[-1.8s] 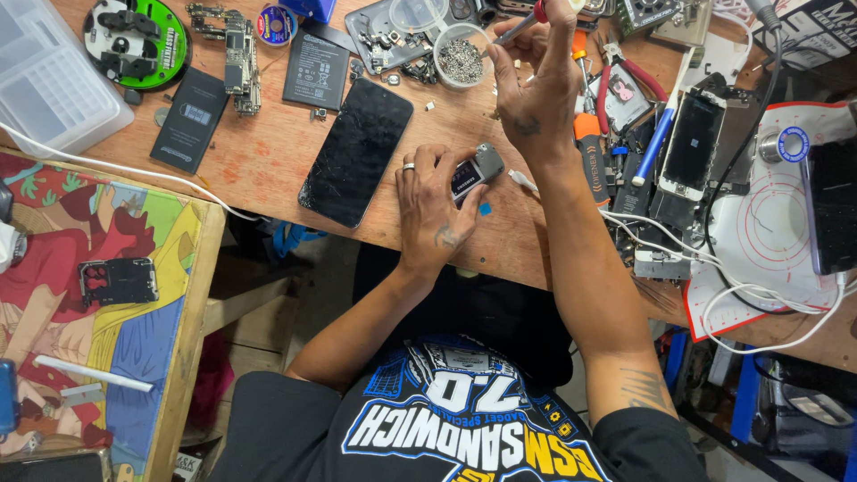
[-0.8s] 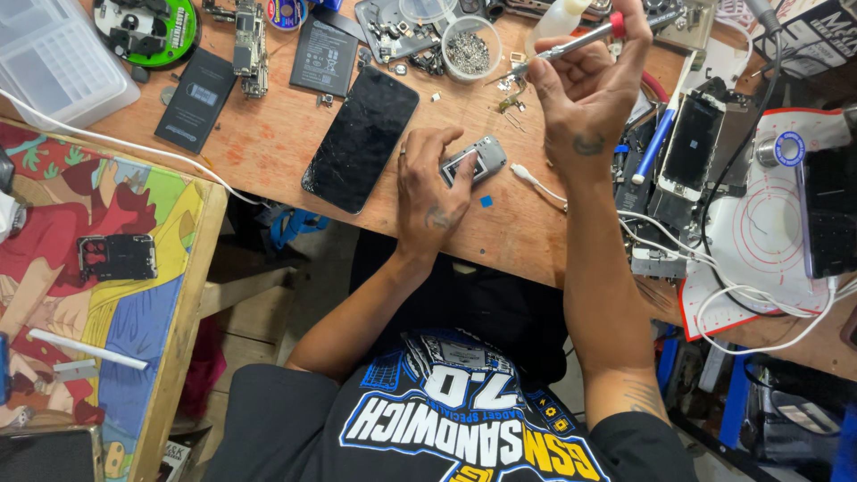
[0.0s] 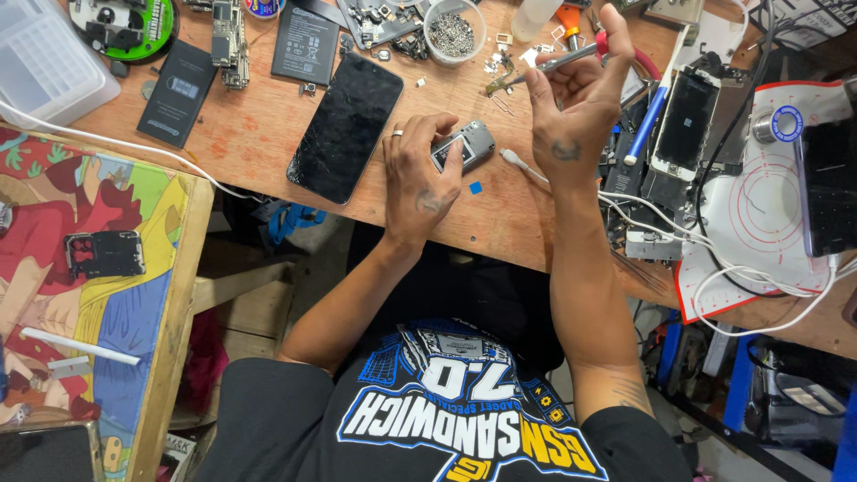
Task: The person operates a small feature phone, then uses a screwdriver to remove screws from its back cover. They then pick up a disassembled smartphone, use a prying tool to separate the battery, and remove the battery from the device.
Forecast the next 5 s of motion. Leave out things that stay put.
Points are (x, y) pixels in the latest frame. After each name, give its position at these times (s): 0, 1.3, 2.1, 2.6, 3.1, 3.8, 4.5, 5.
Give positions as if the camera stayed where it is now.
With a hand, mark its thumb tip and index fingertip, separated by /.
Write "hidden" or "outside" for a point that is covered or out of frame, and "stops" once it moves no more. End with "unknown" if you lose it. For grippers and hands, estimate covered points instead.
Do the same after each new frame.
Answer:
red-capped precision screwdriver: (562, 60) (534, 33) (552, 69) (528, 101) stops
left hand: (456, 147)/(452, 124) (458, 146)/(455, 126) (483, 164)/(456, 118) (481, 170)/(456, 118) stops
right hand: (528, 65)/(603, 18) (507, 40)/(552, 14) (519, 78)/(584, 31) (499, 111)/(554, 62) (494, 112)/(547, 63) stops

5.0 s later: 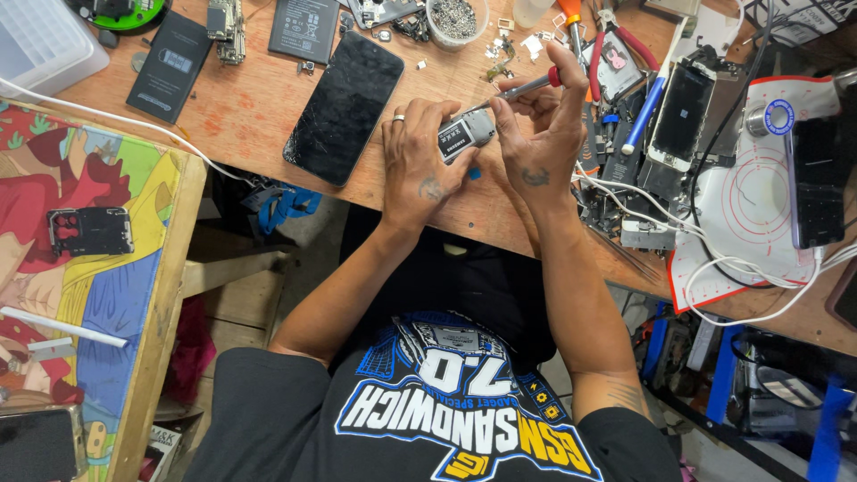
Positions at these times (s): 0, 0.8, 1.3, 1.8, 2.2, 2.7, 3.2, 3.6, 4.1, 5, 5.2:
red-capped precision screwdriver: (525, 88) (526, 88) (524, 89) (496, 94) (486, 91) (478, 90) (487, 95) (489, 92) stops
right hand: (494, 96)/(546, 49) (494, 96)/(548, 48) (492, 99)/(544, 49) (480, 102)/(513, 47) (468, 93)/(483, 46) (472, 107)/(484, 60) (462, 103)/(484, 50) (469, 99)/(494, 48) (468, 101)/(498, 47) (470, 105)/(498, 51) (464, 97)/(493, 40)

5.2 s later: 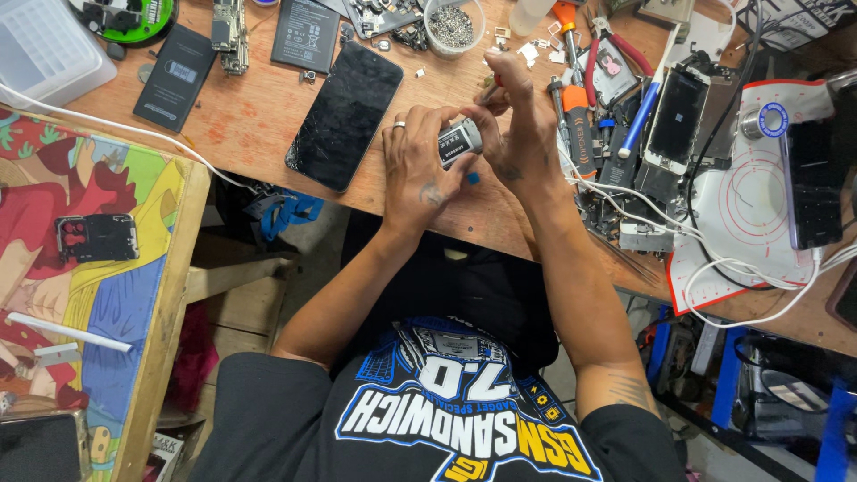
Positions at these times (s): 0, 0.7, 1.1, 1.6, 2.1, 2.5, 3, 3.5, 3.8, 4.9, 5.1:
red-capped precision screwdriver: (487, 94) (484, 95) (517, 19) (476, 5) (486, 6) (518, 1) (517, 4) (500, 4) stops
right hand: (464, 104)/(492, 49) (463, 110)/(491, 47) (496, 38)/outside (460, 22)/outside (465, 22)/outside (488, 16)/outside (495, 16)/outside (478, 17)/outside (477, 16)/outside (473, 18)/outside (477, 15)/outside

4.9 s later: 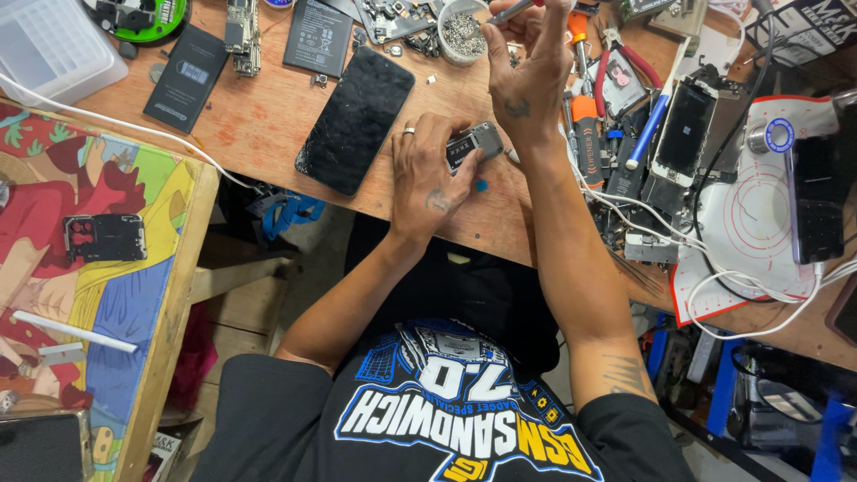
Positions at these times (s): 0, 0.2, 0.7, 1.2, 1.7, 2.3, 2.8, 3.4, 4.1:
red-capped precision screwdriver: (512, 12) (511, 12) (514, 9) (516, 9) (522, 12) (564, 96) (554, 129) (550, 128) (544, 130)
left hand: (481, 154)/(468, 126) (482, 155)/(467, 127) (481, 156)/(466, 129) (481, 156)/(467, 128) (482, 155)/(466, 128) (486, 171)/(470, 128) stops
right hand: (484, 25)/outside (488, 21)/outside (486, 23)/outside (489, 20)/outside (496, 23)/outside (537, 99)/(603, 54) (533, 135)/(586, 89) (527, 136)/(579, 90) (524, 137)/(573, 93)

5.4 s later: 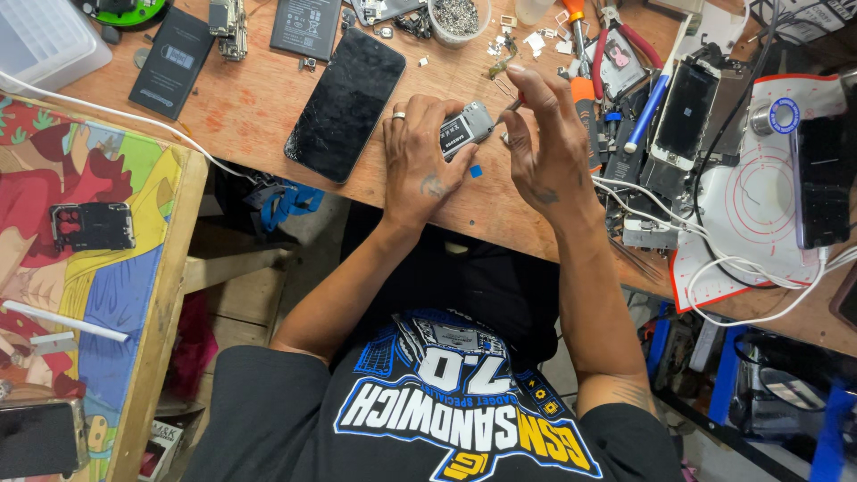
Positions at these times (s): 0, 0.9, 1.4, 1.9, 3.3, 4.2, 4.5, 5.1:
small feature phone: (462, 129) (462, 128) (464, 129) (461, 128) (460, 133) (478, 122) stops
red-capped precision screwdriver: (510, 108) (512, 112) (514, 109) (516, 110) (460, 115) (457, 95) stops
left hand: (477, 152)/(459, 112) (479, 152)/(460, 108) (479, 152)/(462, 108) (476, 150)/(460, 111) (477, 141)/(458, 105) (495, 119)/(480, 118) stops
right hand: (505, 116)/(519, 76) (487, 109)/(516, 64) (488, 112)/(522, 66) (495, 120)/(530, 84) (450, 115)/(440, 80) outside outside outside

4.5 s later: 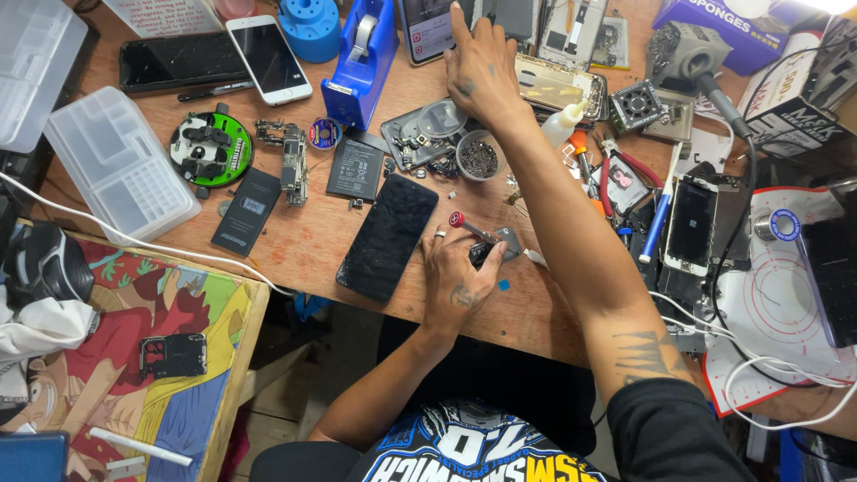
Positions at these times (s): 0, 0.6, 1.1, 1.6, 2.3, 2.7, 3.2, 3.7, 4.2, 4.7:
small feature phone: (493, 248) (493, 249) (488, 261) (478, 266) (489, 252) (490, 248) (483, 247) (465, 244) (484, 252) (483, 260)
red-capped precision screwdriver: (473, 229) (475, 229) (471, 231) (554, 210) (518, 259) (528, 243) (562, 242) (598, 257) (553, 249) (569, 278)
left hand: (507, 248)/(495, 247) (510, 250)/(497, 249) (507, 253)/(489, 250) (487, 292)/(469, 245) (488, 279)/(489, 246) (484, 270)/(477, 238) (483, 260)/(477, 238) (472, 260)/(456, 233) (485, 270)/(477, 240) (469, 277)/(486, 237)
right hand: (449, 56)/(457, 3) (460, 54)/outside (475, 229)/(482, 202) (544, 223)/(539, 219) (485, 275)/(482, 257) (502, 258)/(493, 241) (540, 248)/(538, 230) (585, 259)/(588, 249) (546, 259)/(562, 249) (548, 284)/(558, 271)

